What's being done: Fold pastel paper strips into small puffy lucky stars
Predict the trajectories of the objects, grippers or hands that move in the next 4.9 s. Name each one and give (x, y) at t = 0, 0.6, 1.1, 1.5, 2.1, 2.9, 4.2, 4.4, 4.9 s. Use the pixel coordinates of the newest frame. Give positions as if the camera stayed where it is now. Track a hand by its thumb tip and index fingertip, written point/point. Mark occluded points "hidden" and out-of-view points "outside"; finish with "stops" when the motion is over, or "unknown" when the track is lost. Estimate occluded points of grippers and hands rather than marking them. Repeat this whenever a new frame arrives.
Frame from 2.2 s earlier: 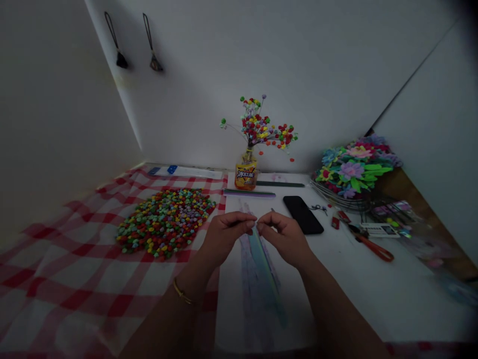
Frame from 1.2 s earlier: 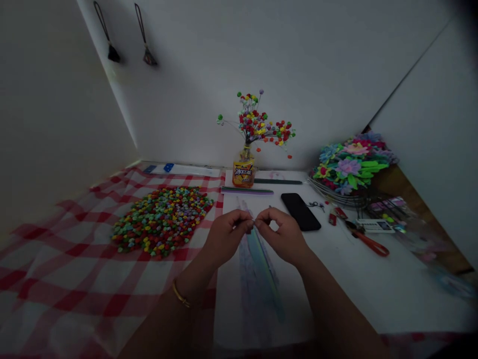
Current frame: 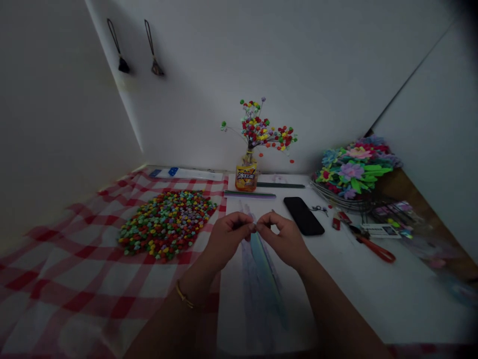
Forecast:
left hand: (257, 226)/(255, 228) (255, 229)/(258, 221) (262, 239)/(262, 225) (257, 230)/(255, 219) (258, 232)/(257, 220) (258, 232)/(258, 221) (259, 229)/(256, 213) (260, 230)/(255, 217) (255, 229)/(253, 216)

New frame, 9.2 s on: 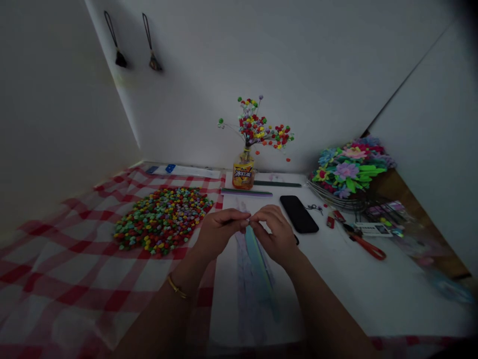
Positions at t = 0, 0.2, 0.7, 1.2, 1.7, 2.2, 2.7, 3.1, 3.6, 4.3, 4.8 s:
lavender paper star: (249, 219) (250, 218) (250, 219) (249, 219) (250, 219) (253, 218) (251, 223) (252, 221) (252, 225) (250, 225) (250, 235)
left hand: (248, 223)/(250, 217) (248, 222)/(249, 216) (249, 226)/(248, 210) (248, 219)/(248, 219) (251, 224)/(250, 217) (253, 226)/(250, 214) (250, 226)/(250, 220) (251, 223)/(252, 217) (250, 227)/(250, 221) (249, 228)/(249, 224) (250, 239)/(249, 236)
right hand: (254, 224)/(251, 224) (254, 222)/(252, 223) (255, 221)/(254, 224) (256, 222)/(253, 221) (258, 222)/(255, 221) (259, 221)/(257, 223) (258, 226)/(256, 225) (259, 226)/(256, 226) (259, 225)/(255, 224) (257, 227)/(255, 226) (256, 239)/(254, 239)

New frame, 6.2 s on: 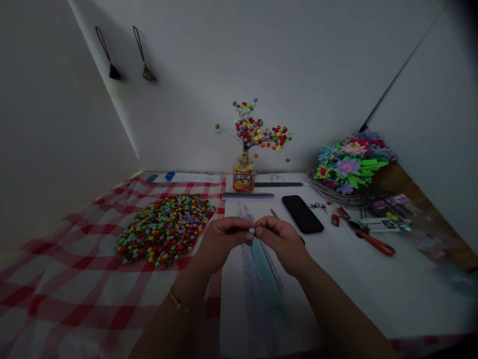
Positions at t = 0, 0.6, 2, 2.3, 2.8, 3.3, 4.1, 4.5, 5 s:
lavender paper star: (252, 230) (253, 237) (252, 231) (252, 235) (251, 229) (251, 236) (250, 232) (252, 232) (250, 241)
left hand: (253, 237)/(253, 227) (252, 238)/(253, 235) (251, 232)/(252, 230) (249, 236)/(251, 238) (250, 229)/(252, 228) (249, 233)/(250, 238) (248, 235)/(248, 235) (250, 232)/(252, 231) (248, 243)/(250, 240)
right hand: (256, 228)/(256, 234) (259, 236)/(255, 235) (258, 232)/(257, 234) (259, 233)/(257, 232) (258, 232)/(256, 233) (256, 237)/(255, 237) (258, 231)/(254, 228) (257, 231)/(255, 232) (255, 239)/(249, 239)

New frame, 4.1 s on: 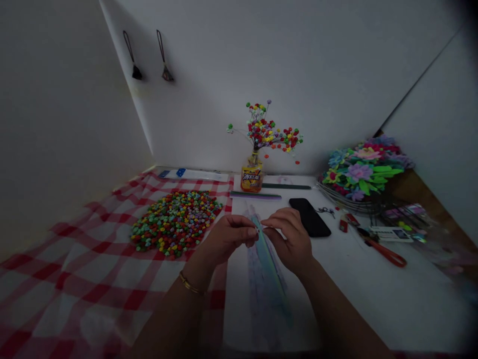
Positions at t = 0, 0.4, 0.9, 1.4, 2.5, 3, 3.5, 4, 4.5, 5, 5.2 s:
left hand: (256, 232)/(256, 232) (258, 229)/(260, 229) (256, 240)/(258, 238) (252, 224)/(253, 225) (244, 216)/(242, 217) (243, 228)/(245, 223) (246, 228)/(250, 229) (246, 226)/(244, 222) (254, 245)/(254, 234) (252, 249)/(253, 231) (253, 249)/(253, 231)
right hand: (267, 229)/(263, 226) (265, 229)/(263, 230) (263, 236)/(258, 236) (261, 226)/(259, 222) (262, 233)/(268, 236) (249, 239)/(255, 241) (258, 233)/(258, 237) (266, 231)/(272, 235) (263, 236)/(266, 239) (258, 236)/(262, 239) (262, 234)/(263, 237)

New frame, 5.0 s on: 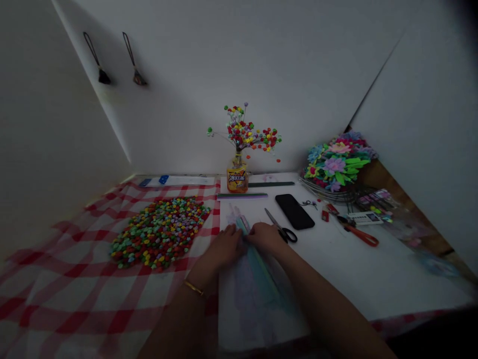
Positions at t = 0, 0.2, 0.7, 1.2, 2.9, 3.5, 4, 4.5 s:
pale green paper strip: (265, 269) (265, 267) (261, 249) (236, 230) (229, 254) (231, 253) (232, 254) (238, 249)
left hand: (243, 249)/(242, 232) (243, 249)/(242, 232) (242, 244)/(245, 232) (228, 212)/(229, 216) (247, 236)/(247, 241) (247, 236)/(247, 241) (247, 235)/(247, 241) (249, 229)/(250, 236)
right hand: (247, 236)/(252, 238) (251, 233)/(253, 236) (253, 226)/(252, 230) (242, 239)/(244, 243) (266, 267)/(261, 261) (335, 251)/(331, 237) (317, 250)/(317, 241) (267, 270)/(263, 272)

